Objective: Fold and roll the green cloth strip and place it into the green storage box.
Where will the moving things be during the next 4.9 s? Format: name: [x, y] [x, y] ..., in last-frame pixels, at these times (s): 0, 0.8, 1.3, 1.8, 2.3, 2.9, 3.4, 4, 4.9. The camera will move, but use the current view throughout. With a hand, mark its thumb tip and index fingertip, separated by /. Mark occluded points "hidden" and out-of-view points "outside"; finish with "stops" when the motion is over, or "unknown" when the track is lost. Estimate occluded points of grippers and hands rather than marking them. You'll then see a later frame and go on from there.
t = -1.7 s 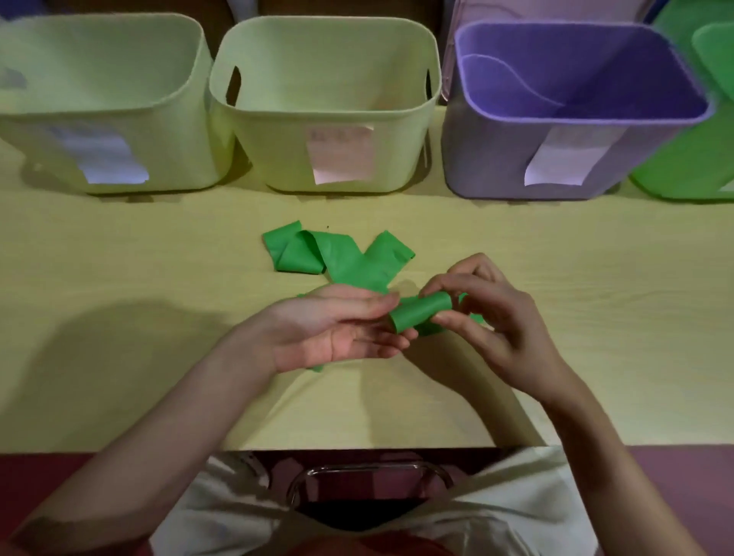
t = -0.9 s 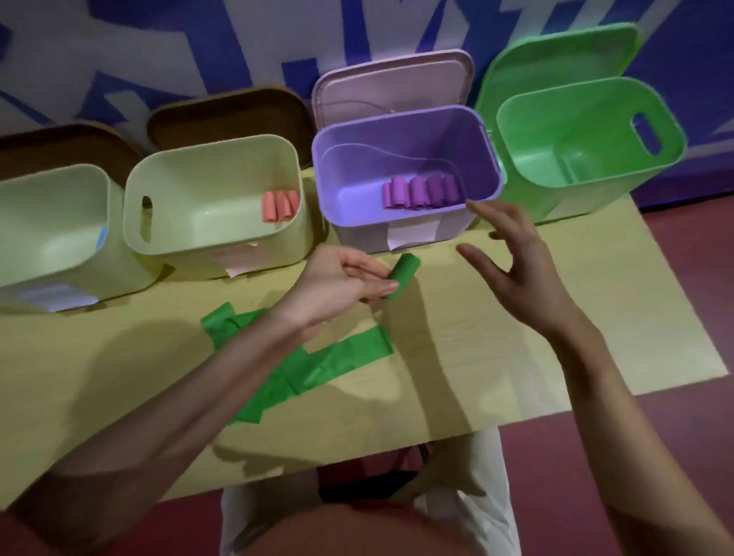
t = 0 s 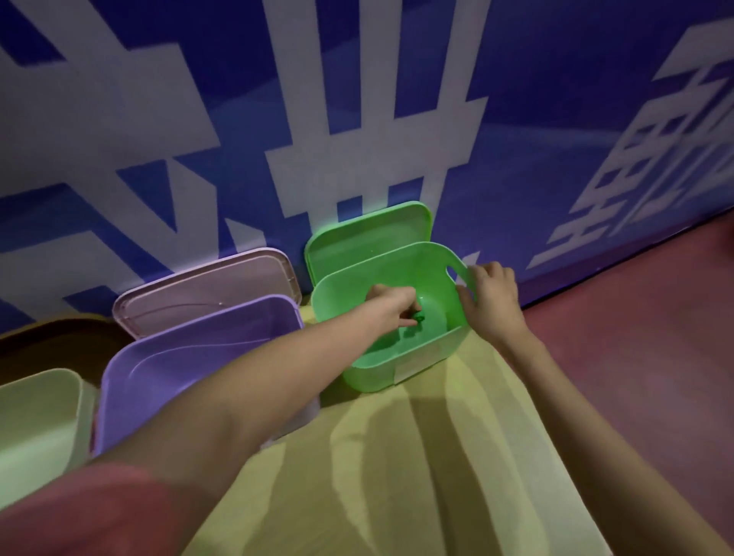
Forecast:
rolled green cloth strip: [416, 312] [437, 315] [410, 333] [358, 365] hidden hidden hidden hidden hidden
left hand: [416, 310]/[413, 303] [439, 315]/[427, 315] [369, 280]/[372, 287] outside outside outside outside outside outside
right hand: [461, 289]/[474, 279] [461, 286]/[471, 275] [397, 290]/[416, 258] outside/[191, 515] outside outside outside outside outside

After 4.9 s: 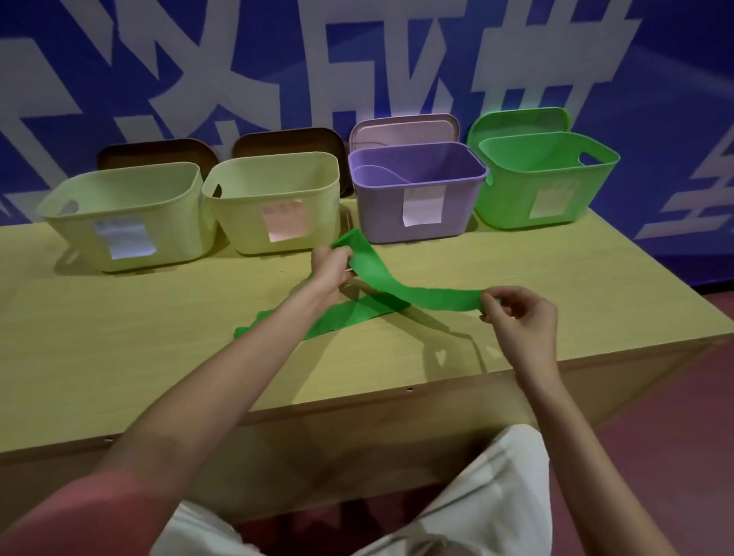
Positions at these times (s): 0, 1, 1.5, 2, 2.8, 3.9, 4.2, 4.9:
green cloth strip: [401, 291] [388, 299] [388, 301] [389, 303] [389, 303] [386, 299] [388, 298] [372, 303]
left hand: [350, 261]/[355, 253] [417, 346]/[420, 339] [421, 372]/[419, 369] [416, 368]/[412, 367] [419, 365]/[410, 366] [416, 359]/[413, 356] [418, 359]/[414, 355] [372, 318]/[377, 315]
right hand: [486, 298]/[480, 296] [438, 365]/[429, 356] [441, 369]/[440, 363] [442, 359]/[438, 356] [440, 359]/[442, 361] [435, 355]/[435, 352] [431, 365]/[433, 352] [396, 327]/[390, 317]

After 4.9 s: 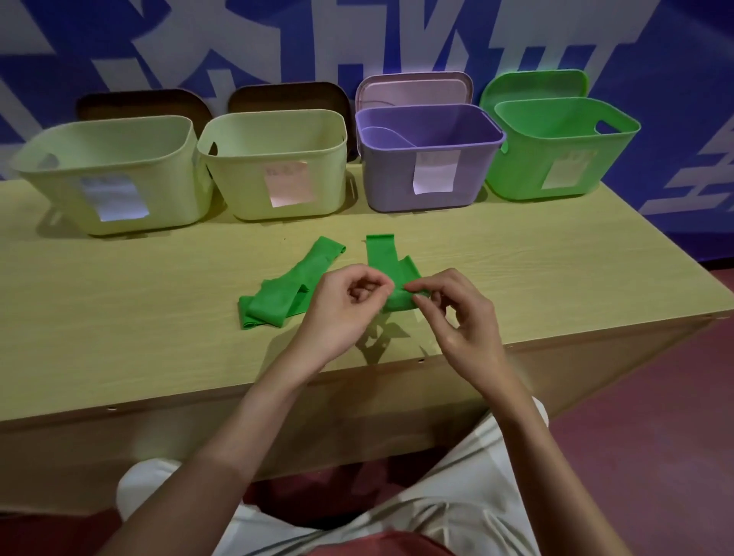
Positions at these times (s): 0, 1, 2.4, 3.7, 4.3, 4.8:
left hand: [389, 288]/[394, 285] [373, 291]/[374, 291] [380, 272]/[384, 268] [372, 276]/[380, 264] [361, 263]/[365, 249] [361, 256]/[375, 279]
right hand: [414, 298]/[408, 288] [395, 296]/[388, 286] [404, 272]/[397, 275] [396, 274]/[395, 280] [384, 269]/[397, 253] [380, 271]/[396, 265]

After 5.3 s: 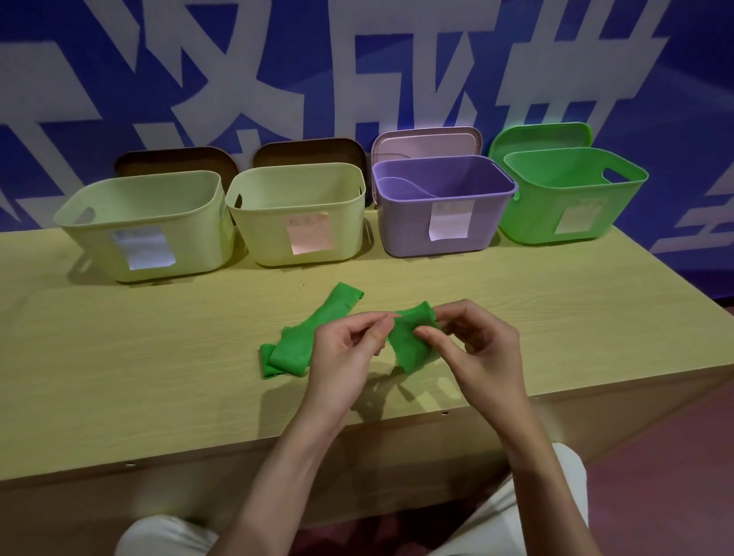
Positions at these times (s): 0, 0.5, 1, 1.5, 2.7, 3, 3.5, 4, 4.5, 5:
green cloth strip: [412, 334] [421, 342] [419, 339] [426, 349] [428, 352] [420, 351] [425, 363] [426, 366] [422, 362] [417, 363]
left hand: [390, 319]/[398, 308] [399, 319]/[414, 309] [398, 321]/[405, 305] [402, 320]/[415, 314] [408, 320]/[417, 326] [399, 321]/[409, 352] [395, 308]/[408, 353] [396, 326]/[398, 369] [389, 320]/[415, 366] [381, 321]/[391, 368]
right hand: [415, 331]/[425, 321] [423, 329]/[433, 318] [420, 335]/[429, 296] [431, 324]/[427, 322] [422, 332]/[431, 334] [417, 336]/[421, 322] [428, 342]/[423, 330] [427, 340]/[422, 348] [424, 342]/[427, 332] [425, 351]/[429, 352]

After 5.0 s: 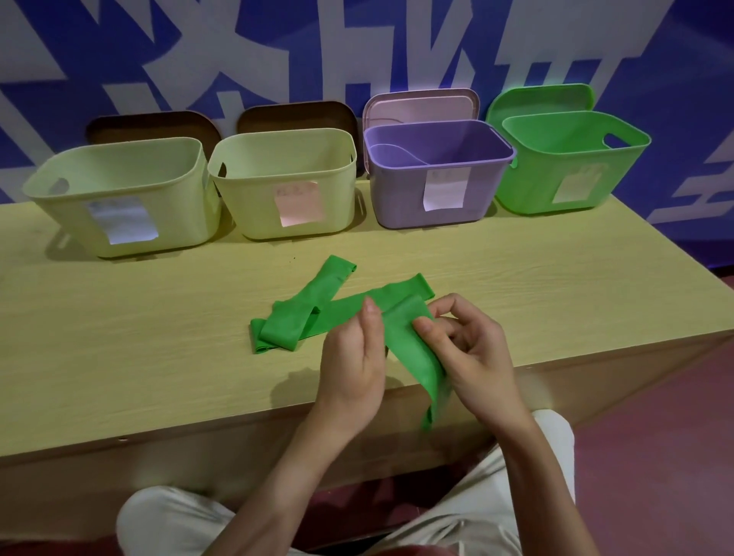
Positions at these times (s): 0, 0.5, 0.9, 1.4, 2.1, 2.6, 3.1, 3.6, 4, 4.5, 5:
green cloth strip: [411, 335] [416, 327] [434, 327] [419, 321] [410, 322] [414, 334] [406, 326] [411, 332] [408, 324] [408, 329] [403, 318]
left hand: [373, 291]/[384, 340] [382, 287]/[407, 323] [414, 306]/[414, 336] [392, 280]/[383, 331] [375, 285]/[386, 332] [388, 292]/[394, 339] [380, 294]/[398, 342] [392, 289]/[416, 337] [381, 297]/[399, 331] [390, 293]/[403, 337] [379, 294]/[405, 335]
right hand: [419, 322]/[423, 323] [419, 313]/[417, 289] [431, 306]/[433, 302] [422, 302]/[418, 282] [421, 314]/[422, 273] [421, 316]/[417, 295] [411, 326]/[407, 286] [415, 325]/[408, 303] [413, 323]/[406, 284] [408, 320]/[399, 299] [410, 319]/[406, 278]

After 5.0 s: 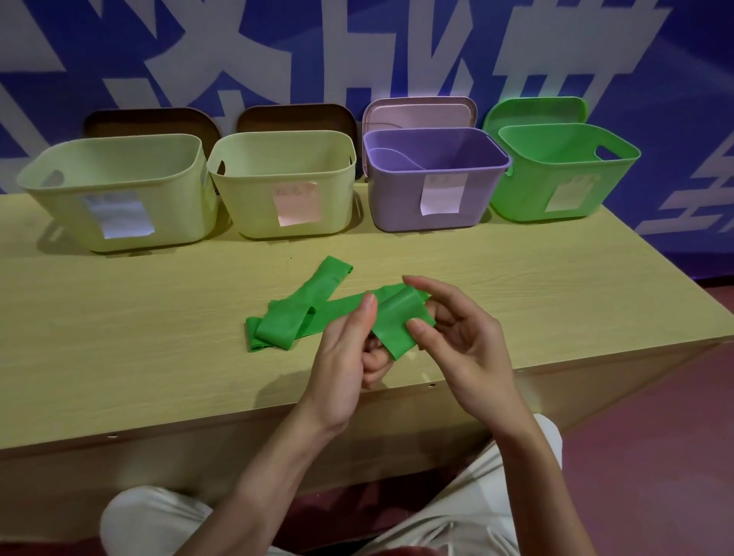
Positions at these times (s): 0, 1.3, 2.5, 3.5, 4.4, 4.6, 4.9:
green cloth strip: [400, 318] [399, 322] [432, 198] [559, 178] [568, 188] [561, 186] hidden
left hand: [378, 293]/[402, 334] [381, 312]/[405, 346] [428, 208]/[424, 202] [559, 179]/[551, 174] [570, 189]/[554, 188] [553, 168]/[539, 176] [539, 118]/[540, 113]
right hand: [408, 319]/[405, 279] [419, 317]/[410, 300] [486, 171]/[481, 165] [602, 159]/[619, 145] [603, 158]/[618, 141] [599, 151]/[617, 130] [573, 122]/[584, 112]

